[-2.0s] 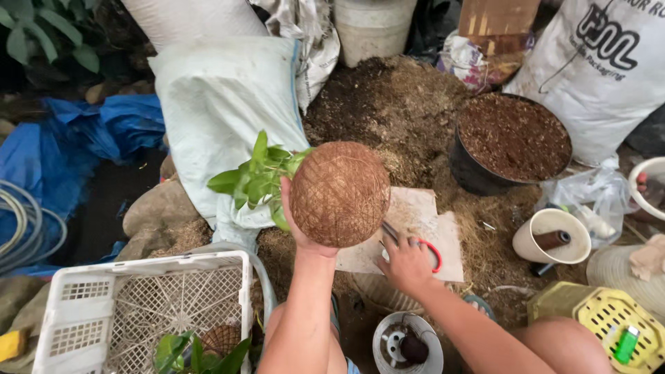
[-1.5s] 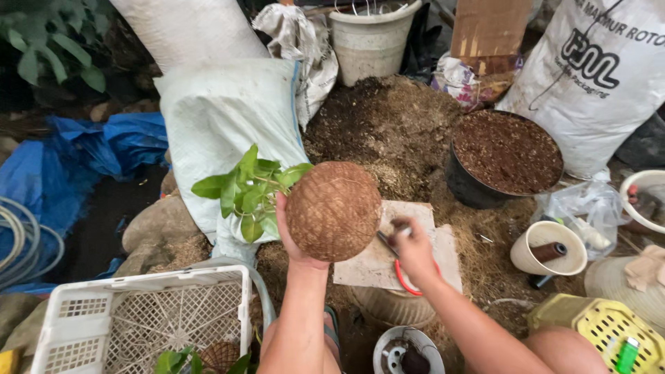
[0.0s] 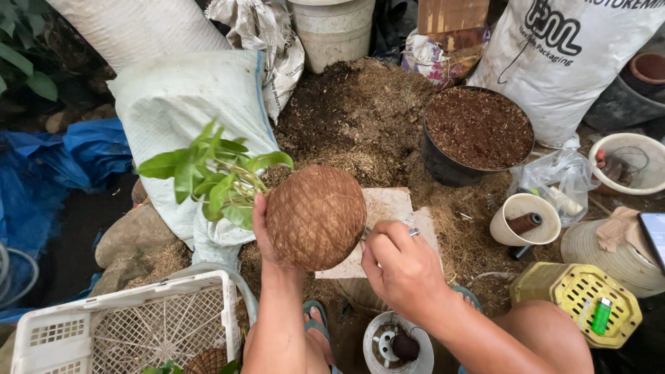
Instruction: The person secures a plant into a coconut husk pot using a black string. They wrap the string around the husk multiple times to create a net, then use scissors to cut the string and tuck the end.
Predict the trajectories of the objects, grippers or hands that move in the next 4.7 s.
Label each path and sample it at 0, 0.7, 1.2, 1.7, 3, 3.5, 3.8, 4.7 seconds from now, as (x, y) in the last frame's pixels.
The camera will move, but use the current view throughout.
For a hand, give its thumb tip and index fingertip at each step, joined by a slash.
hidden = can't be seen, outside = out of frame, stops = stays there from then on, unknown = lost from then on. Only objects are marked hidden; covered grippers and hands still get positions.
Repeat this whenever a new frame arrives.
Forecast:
leafy plant in coconut husk ball: (315, 217) (323, 228) (324, 228) (326, 230) (317, 225) (328, 235) (329, 236) (332, 242)
small white plastic cap: hidden hidden hidden hidden (378, 256) (374, 281) (375, 280) (372, 274)
left hand: (257, 196)/(297, 181) (282, 205)/(308, 185) (277, 204)/(307, 186) (283, 208)/(310, 186) (268, 200)/(302, 195) (285, 200)/(318, 200) (285, 204)/(316, 200) (289, 208)/(317, 200)
right hand: (368, 250)/(374, 249) (369, 258)/(373, 258) (373, 248)/(376, 253) (373, 256)/(377, 256) (371, 274)/(379, 243) (376, 289)/(369, 199) (373, 293)/(369, 202) (373, 285)/(373, 210)

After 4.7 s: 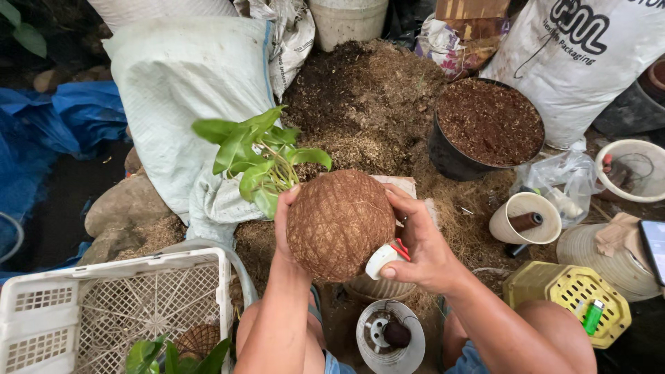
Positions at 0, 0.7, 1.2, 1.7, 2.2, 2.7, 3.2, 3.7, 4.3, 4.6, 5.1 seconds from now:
leafy plant in coconut husk ball: (341, 225) (347, 223) (356, 227) (421, 173) (433, 177) (424, 182) (408, 185) (409, 201) (384, 208) (302, 230) (246, 302)
small white plastic cap: (381, 261) (385, 253) (393, 265) (409, 222) (418, 227) (417, 231) (406, 243) (408, 261) (387, 267) (318, 289) (276, 353)
left hand: (297, 187)/(327, 181) (303, 186)/(330, 181) (321, 180)/(348, 175) (400, 168)/(363, 113) (439, 243)/(400, 177) (422, 248)/(391, 183) (410, 246)/(370, 198) (414, 261)/(376, 216) (355, 246)/(333, 167) (246, 254)/(279, 211) (205, 340)/(225, 288)
right hand: (383, 273)/(387, 195) (386, 260)/(392, 187) (404, 263)/(399, 188) (491, 172)/(425, 155) (493, 178)/(429, 159) (480, 178)/(417, 167) (479, 182)/(408, 172) (479, 189)/(419, 174) (450, 179)/(390, 175) (352, 196)/(325, 196) (427, 282)/(423, 276)

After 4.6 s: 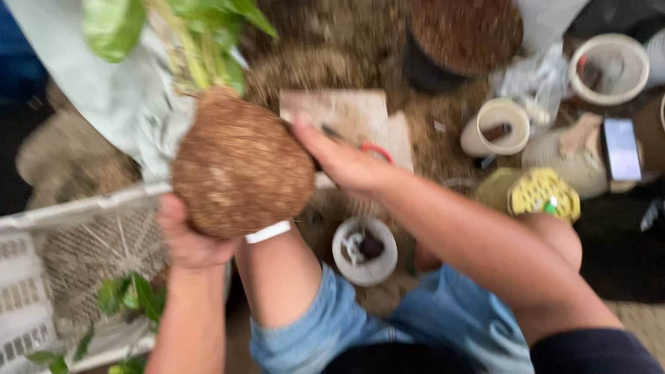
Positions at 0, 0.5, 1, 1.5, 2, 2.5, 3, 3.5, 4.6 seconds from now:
leafy plant in coconut husk ball: (242, 168) (194, 253) (222, 236) (225, 238) (255, 254) (235, 248) (250, 253) (252, 273) (260, 277)
small white plastic cap: (268, 232) (233, 300) (259, 285) (249, 295) (273, 314) (263, 304) hidden hidden hidden
black string: hidden hidden (366, 225) (366, 197) (388, 211) (275, 171) (253, 220) (256, 243) (235, 235)
left hand: (167, 200)/(216, 149) (142, 298)/(170, 241) (182, 269)/(177, 217) (169, 267)/(188, 208) (240, 297)/(213, 205) (205, 298)/(183, 190) (244, 277)/(196, 202) (244, 307)/(207, 215) (237, 256)/(237, 219)
right hand: (297, 123)/(273, 129) (401, 215)/(397, 210) (372, 222)/(372, 219) (376, 198)/(378, 194) (402, 206)/(377, 195) (294, 172)/(285, 169) (272, 220)/(260, 214) (267, 225)/(257, 219) (245, 234)/(246, 230)

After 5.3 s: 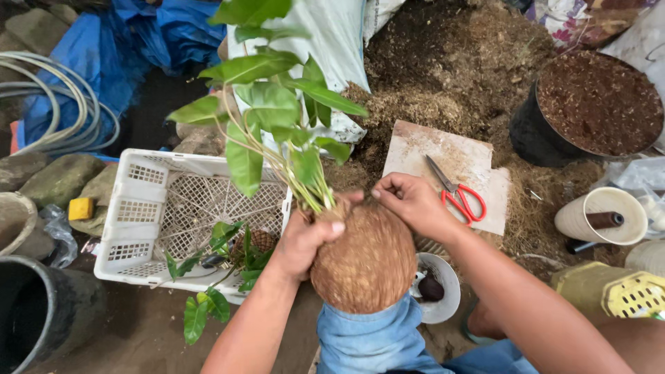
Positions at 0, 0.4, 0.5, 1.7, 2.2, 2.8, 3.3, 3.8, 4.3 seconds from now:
leafy plant in coconut husk ball: (362, 257) (342, 161) (344, 150) (354, 162) (364, 180) (366, 212) (366, 238) (366, 228) (368, 240)
small white plastic cap: hidden (374, 197) (371, 190) (373, 204) (378, 224) hidden hidden hidden hidden
black string: (364, 202) (361, 209) (358, 215) (365, 226) (369, 230) (380, 242) (373, 250) (356, 232) (367, 216)
left hand: (338, 228)/(352, 202) (310, 117)/(322, 119) (320, 102)/(326, 110) (341, 117)/(341, 124) (362, 136)/(361, 139) (383, 176)/(385, 160) (380, 222)/(402, 179) (369, 210)/(343, 167) (357, 224)/(353, 213)
right hand: (378, 196)/(377, 196) (371, 228)/(371, 220) (367, 238)/(367, 232) (382, 260)/(389, 260) (380, 249)/(389, 248) (411, 247)/(398, 231) (403, 238)/(396, 229) (387, 208)/(390, 209) (375, 214)/(382, 217)

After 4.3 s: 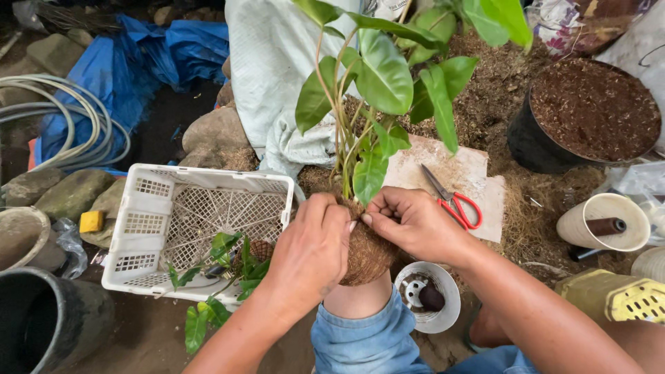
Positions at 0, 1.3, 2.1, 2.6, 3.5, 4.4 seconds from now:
black string: (357, 221) (361, 224) (358, 232) (357, 233) (351, 235) (351, 232)
left hand: (346, 228)/(343, 219) (360, 225)/(351, 223) (357, 231)/(349, 229) (349, 233)/(339, 226) (344, 239)/(330, 207) (343, 234)/(332, 212)
right hand: (366, 220)/(373, 222) (370, 223)/(372, 221) (367, 228)/(364, 224) (370, 235)/(360, 228) (365, 239)/(363, 234) (361, 236)/(365, 231)

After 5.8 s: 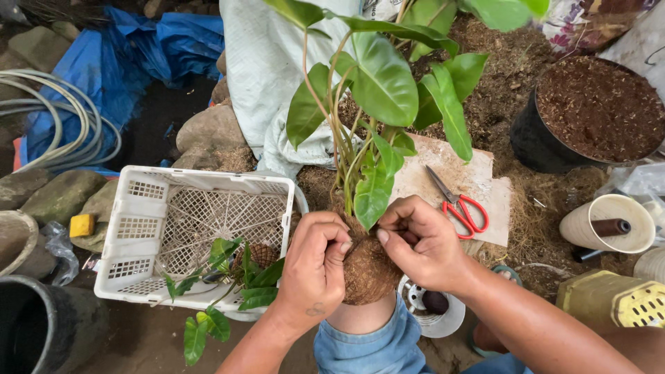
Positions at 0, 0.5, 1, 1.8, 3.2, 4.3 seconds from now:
black string: (362, 240) (366, 243) (368, 248) (371, 248) (381, 242) (388, 268)
left hand: (345, 238)/(343, 236) (343, 250)/(342, 249) (351, 259)/(348, 261) (352, 256)/(351, 257) (360, 268)/(375, 261) (379, 267)/(395, 253)
right hand: (383, 237)/(387, 226) (395, 226)/(397, 218) (385, 235)/(381, 224) (389, 242)/(395, 231) (393, 230)/(400, 226) (401, 291)/(392, 277)

